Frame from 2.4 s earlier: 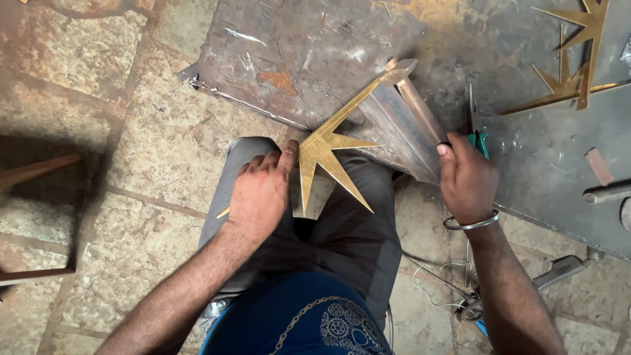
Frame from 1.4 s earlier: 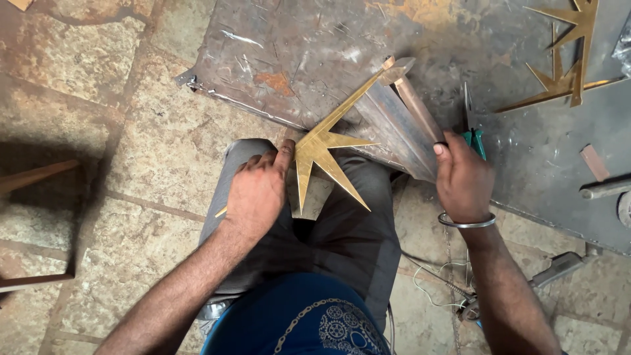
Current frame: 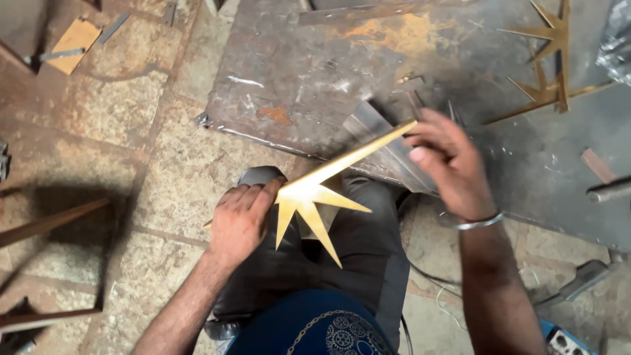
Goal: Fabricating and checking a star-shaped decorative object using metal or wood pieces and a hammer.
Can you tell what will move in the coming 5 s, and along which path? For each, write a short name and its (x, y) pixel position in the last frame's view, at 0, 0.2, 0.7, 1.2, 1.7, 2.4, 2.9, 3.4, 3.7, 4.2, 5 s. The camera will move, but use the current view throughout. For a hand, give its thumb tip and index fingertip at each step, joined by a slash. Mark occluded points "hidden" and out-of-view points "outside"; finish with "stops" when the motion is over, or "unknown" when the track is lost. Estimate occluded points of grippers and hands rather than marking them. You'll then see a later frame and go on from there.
brass half-star piece: (301, 193) (303, 204) (307, 213) (300, 217) (285, 169) (309, 94) (306, 89) (309, 82) stops
left hand: (262, 206)/(276, 178) (264, 207)/(278, 183) (268, 210)/(279, 189) (270, 210)/(284, 191) (269, 160)/(269, 157) outside/(294, 16) outside/(299, 20) outside/(300, 25) outside/(292, 22) outside/(298, 23) outside/(305, 16)
right hand: (422, 149)/(431, 113) (414, 173)/(424, 126) (419, 192)/(446, 147) (463, 179)/(444, 159) (399, 203)/(409, 178) (344, 239)/(387, 225) (339, 246)/(383, 230) (346, 234)/(383, 213) (353, 231)/(388, 208) (350, 230)/(381, 206) (347, 224)/(375, 201)

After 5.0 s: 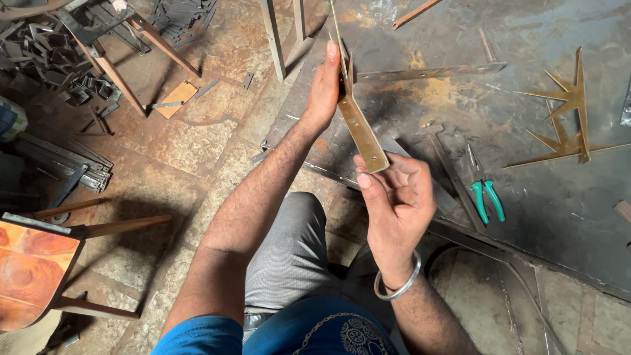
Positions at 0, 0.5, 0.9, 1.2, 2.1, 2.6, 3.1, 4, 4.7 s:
brass half-star piece: (348, 99) (348, 100) (349, 101) (349, 101) (350, 102) (347, 103) (349, 105) (349, 103) (340, 110)
left hand: (330, 48)/(352, 81) (335, 49)/(347, 85) (339, 50)/(350, 86) (338, 50)/(352, 86) (340, 51)/(353, 87) (339, 52)/(352, 89) (338, 55)/(348, 93) (338, 52)/(355, 87) (324, 59)/(333, 90)
right hand: (364, 174)/(383, 157) (366, 172)/(380, 163) (366, 170)/(378, 164) (364, 171)/(377, 164) (364, 167)/(375, 160) (360, 171)/(373, 164) (364, 182)/(376, 175) (362, 172)/(386, 134) (386, 212)/(393, 160)

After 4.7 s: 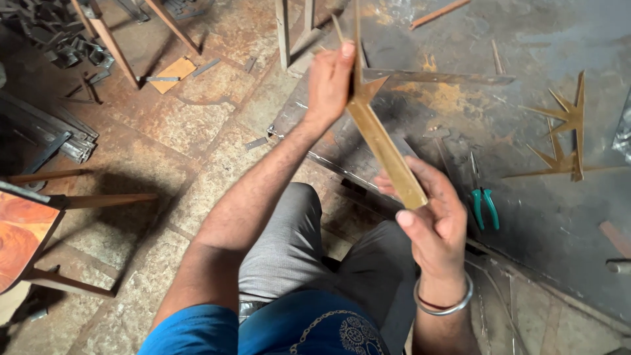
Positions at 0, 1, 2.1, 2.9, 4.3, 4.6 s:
brass half-star piece: (359, 104) (329, 177) (356, 155) stops
wooden-handled hammer: (446, 170) (446, 170) hidden (436, 157) (427, 148) (431, 148)
left hand: (345, 50)/(347, 83) (311, 184)/(303, 166) (329, 161)/(333, 153) (328, 161)/(331, 157) stops
right hand: (401, 211)/(412, 159) (424, 201)/(410, 187) (433, 139)/(420, 123) (449, 172)/(452, 171) (437, 164)/(442, 157) (441, 164)/(446, 158)

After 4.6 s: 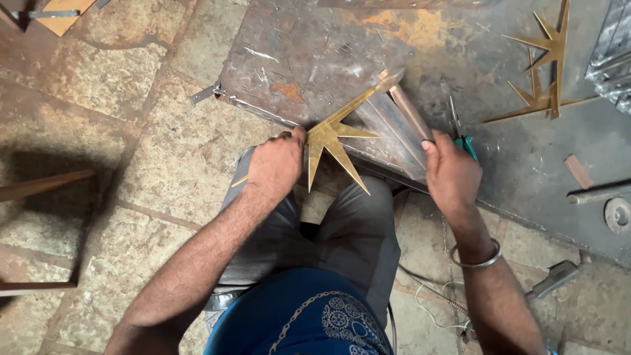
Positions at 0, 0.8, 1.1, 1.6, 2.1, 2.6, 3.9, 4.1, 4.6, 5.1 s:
brass half-star piece: (324, 133) (318, 138) (316, 107) (340, 99) (346, 96) (348, 92) (368, 104) (400, 144) (451, 108) (481, 80)
wooden-handled hammer: (414, 118) (468, 173) (468, 173) (468, 173) (468, 173) (468, 173) (468, 173) hidden hidden hidden
left hand: (290, 147)/(292, 142) (299, 133)/(279, 111) (281, 68)/(308, 46) (318, 22)/(336, 35) (325, 16)/(336, 44) (328, 15)/(337, 43) (360, 60)/(326, 77) (368, 162)/(358, 166) (488, 131)/(471, 30) (507, 92)/outside
right hand: (427, 143)/(432, 133) (420, 171)/(419, 153) (373, 205)/(400, 201) (353, 214)/(401, 201) (359, 205)/(403, 193) (363, 201)/(406, 187) (482, 192)/(482, 168) (542, 115)/(524, 97) (469, 81)/(450, 46) (510, 47)/(464, 46)

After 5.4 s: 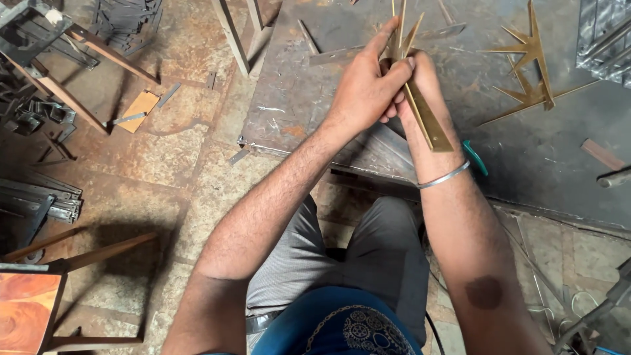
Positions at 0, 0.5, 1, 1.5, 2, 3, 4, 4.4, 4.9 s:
brass half-star piece: (403, 71) (403, 67) (401, 69) (390, 70) (360, 58) (363, 65) stops
left hand: (408, 62)/(394, 16) (412, 62)/(396, 14) (412, 68)/(393, 16) (419, 56)/(384, 9) (389, 35)/(365, 19) (391, 47)/(369, 30) (400, 50)/(378, 25) stops
right hand: (413, 43)/(393, 65) (420, 42)/(393, 61) (414, 43)/(391, 52) (403, 34)/(378, 32) (420, 145)/(424, 121) (420, 144)/(426, 134) (381, 140)/(396, 120) (383, 136)/(396, 118) (392, 133)/(401, 120)

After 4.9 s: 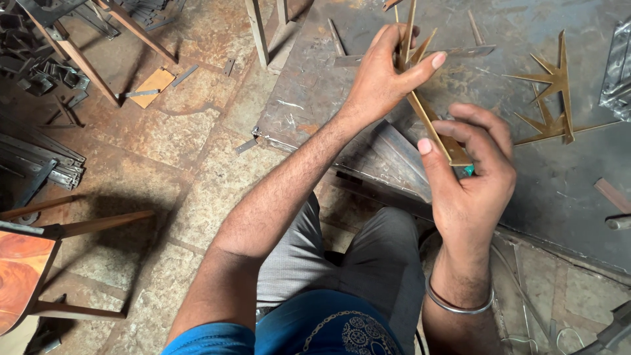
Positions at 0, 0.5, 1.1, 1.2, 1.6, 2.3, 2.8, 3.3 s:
brass half-star piece: (406, 74) (347, 118) (322, 157) (326, 166) (352, 173) (397, 201) (398, 204) (394, 214)
left hand: (440, 63)/(416, 36) (372, 153)/(334, 80) (325, 174)/(305, 146) (328, 182)/(309, 156) (352, 179)/(345, 153) (396, 218)/(379, 193) (399, 226)/(378, 193) (361, 237)/(348, 230)
right hand: (425, 145)/(437, 133) (449, 155)/(443, 145) (423, 167)/(410, 159) (424, 175)/(409, 169) (428, 206)/(422, 202) (459, 181)/(452, 180) (458, 171)/(456, 165) (454, 171)/(450, 166)

